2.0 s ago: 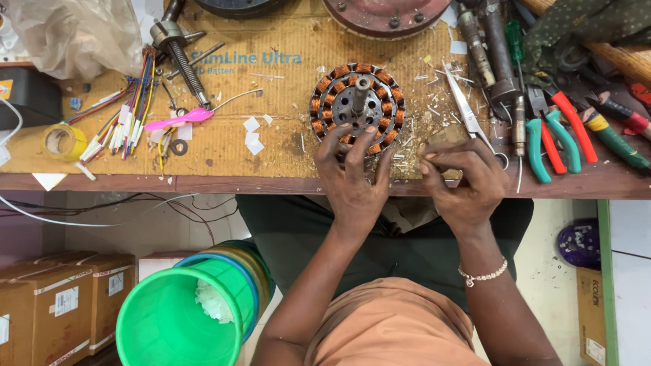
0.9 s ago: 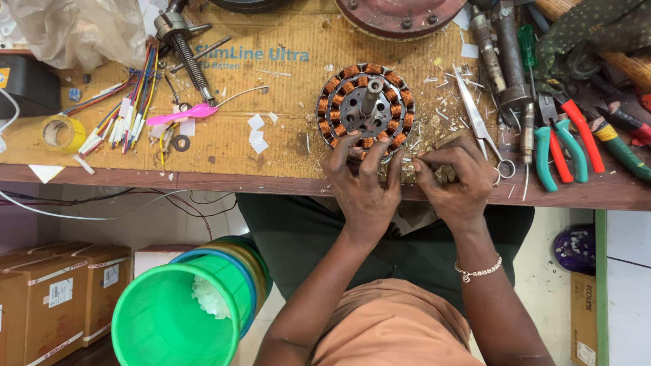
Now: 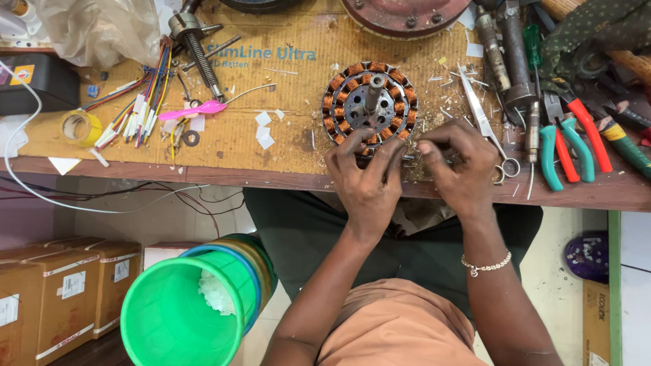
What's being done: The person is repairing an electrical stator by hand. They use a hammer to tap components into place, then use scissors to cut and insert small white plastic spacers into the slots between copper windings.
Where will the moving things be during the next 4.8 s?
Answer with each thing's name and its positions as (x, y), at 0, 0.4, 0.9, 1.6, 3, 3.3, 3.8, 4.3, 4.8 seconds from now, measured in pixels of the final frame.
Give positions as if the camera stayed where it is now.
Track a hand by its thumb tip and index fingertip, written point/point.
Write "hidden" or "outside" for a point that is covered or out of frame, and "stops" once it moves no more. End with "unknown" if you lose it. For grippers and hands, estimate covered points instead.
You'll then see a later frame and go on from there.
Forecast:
left hand: (402, 149)/(398, 140) (396, 151)/(398, 141) (388, 153)/(398, 140) (394, 151)/(392, 140) (399, 152)/(397, 149) (398, 152)/(395, 149) (399, 153)/(397, 150) (397, 151)/(395, 148) (393, 151)/(393, 146)
right hand: (415, 138)/(423, 137) (419, 148)/(421, 147) (437, 162)/(434, 141) (426, 224)/(429, 202) (422, 186)/(425, 135) (423, 228)/(424, 200) (406, 235)/(393, 201) (468, 187)/(474, 150) (409, 156)/(419, 140)

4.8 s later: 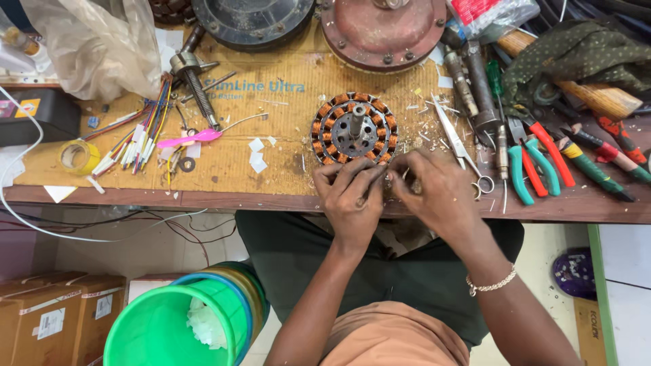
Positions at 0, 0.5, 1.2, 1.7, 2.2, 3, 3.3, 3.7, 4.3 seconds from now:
left hand: (379, 173)/(379, 168) (382, 172)/(381, 169) (379, 181)/(369, 162) (301, 186)/(300, 180) (407, 153)/(406, 136) (308, 205)/(310, 201) (326, 247)/(328, 241) (297, 248)/(301, 242) (323, 261)/(327, 256)
right hand: (394, 177)/(402, 162) (396, 178)/(400, 166) (472, 166)/(482, 159) (389, 136)/(394, 123) (422, 147)/(430, 146) (538, 257)/(514, 249) (507, 296)/(496, 304) (473, 314)/(482, 316) (475, 328)/(485, 326)

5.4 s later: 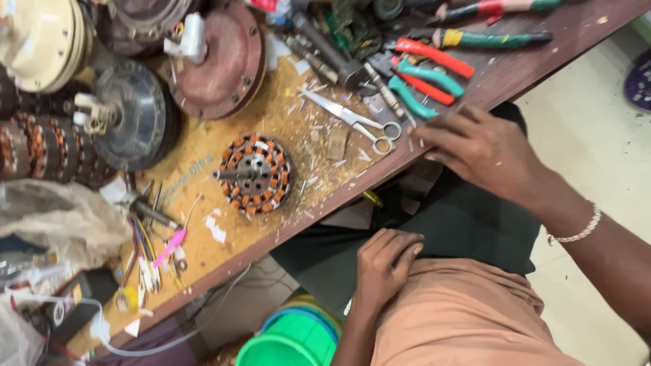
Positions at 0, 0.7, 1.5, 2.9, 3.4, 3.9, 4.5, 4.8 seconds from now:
thin white plastic strip: hidden hidden (362, 209) (346, 258) (387, 215) (395, 214) (359, 184) (368, 178)
left hand: (417, 246)/(415, 239) (401, 179)/(431, 142) (342, 239)/(345, 234) (336, 212)/(331, 207) (365, 194)/(357, 182) (366, 208)/(355, 195) (339, 204)/(339, 193) (326, 197)/(349, 185)
right hand: (431, 157)/(418, 134) (477, 182)/(472, 179) (448, 204)/(405, 198) (357, 223)/(351, 218) (371, 190)/(362, 186) (380, 197)/(376, 202) (363, 206)/(354, 191) (368, 186)/(365, 181)

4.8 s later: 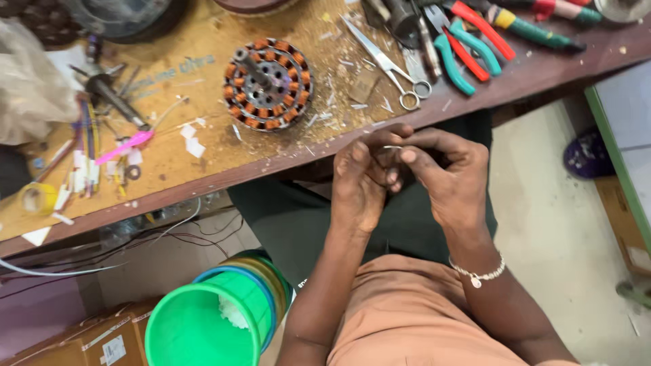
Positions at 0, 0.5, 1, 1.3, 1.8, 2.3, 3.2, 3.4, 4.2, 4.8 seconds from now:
steel scissors: (384, 62) (384, 62) (384, 62) (384, 62) (384, 62) (419, 97) (406, 219) (404, 218) (389, 237) (398, 191)
thin white plastic strip: (395, 148) (396, 161) (392, 167) (387, 175) (402, 177) (373, 167) (405, 181) (402, 182) (370, 217) (342, 249)
left hand: (364, 147)/(390, 143) (383, 154)/(395, 152) (384, 171)/(383, 165) (371, 171)/(369, 160) (372, 193)/(374, 183) (374, 193)/(381, 185) (374, 198)/(379, 192) (375, 200)/(377, 195) (346, 246)/(353, 241) (328, 258)/(336, 256)
right hand: (404, 152)/(401, 146) (401, 164)/(400, 157) (399, 171)/(405, 161) (404, 177)/(408, 168) (417, 156)/(422, 145) (438, 144)/(450, 102) (419, 265)/(411, 229) (420, 263)/(408, 235) (425, 284)/(401, 268) (389, 231)/(369, 202)

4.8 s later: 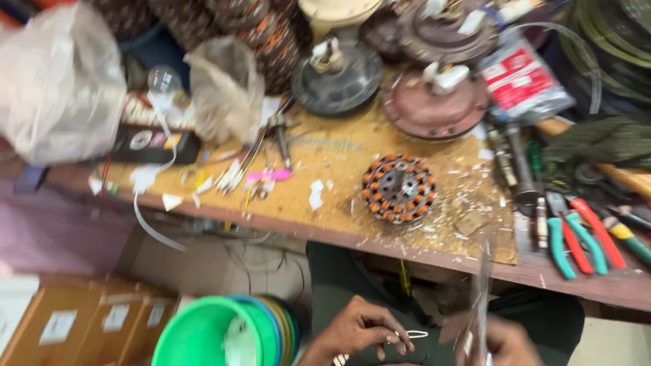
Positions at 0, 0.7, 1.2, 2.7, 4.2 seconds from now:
steel scissors: (481, 310) (495, 222) (492, 231) stops
thin white plastic strip: (412, 334) (429, 307) (413, 288) (394, 262) (420, 268)
left hand: (396, 336)/(404, 339) (419, 291)/(424, 294) (405, 277)/(411, 275) (393, 268)/(394, 251) (416, 260)/(415, 244)
right hand: (459, 343)/(446, 307) (532, 255)/(537, 245) (455, 290)/(441, 265) (405, 276)/(404, 277) (423, 270)/(413, 272)

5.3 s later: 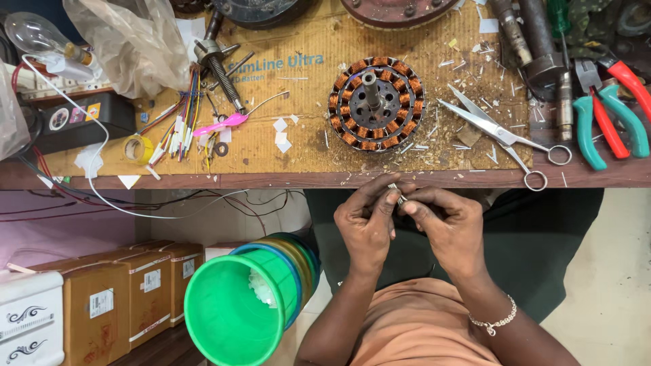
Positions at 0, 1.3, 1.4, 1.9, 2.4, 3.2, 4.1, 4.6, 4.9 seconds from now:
steel scissors: (503, 136) (503, 136) (503, 136) (503, 136) (503, 136) (505, 134) (469, 244) (470, 234) (484, 224)
thin white plastic strip: (398, 195) (396, 191) (396, 192) (401, 200) (424, 211) (461, 206) (468, 206) (468, 197) (442, 189)
left hand: (395, 191)/(396, 175) (391, 187)/(392, 174) (391, 187)/(391, 174) (392, 196)/(395, 184) (418, 215)/(422, 189) (444, 214)/(442, 218) (448, 215)/(446, 218) (445, 206)/(447, 206) (438, 192)/(436, 195)
right hand: (407, 205)/(405, 201) (403, 201)/(405, 193) (401, 200)/(404, 193) (405, 202)/(405, 196) (434, 219)/(439, 212) (545, 174)/(564, 149) (474, 311)/(454, 259) (471, 297)/(460, 255) (485, 281)/(477, 250)

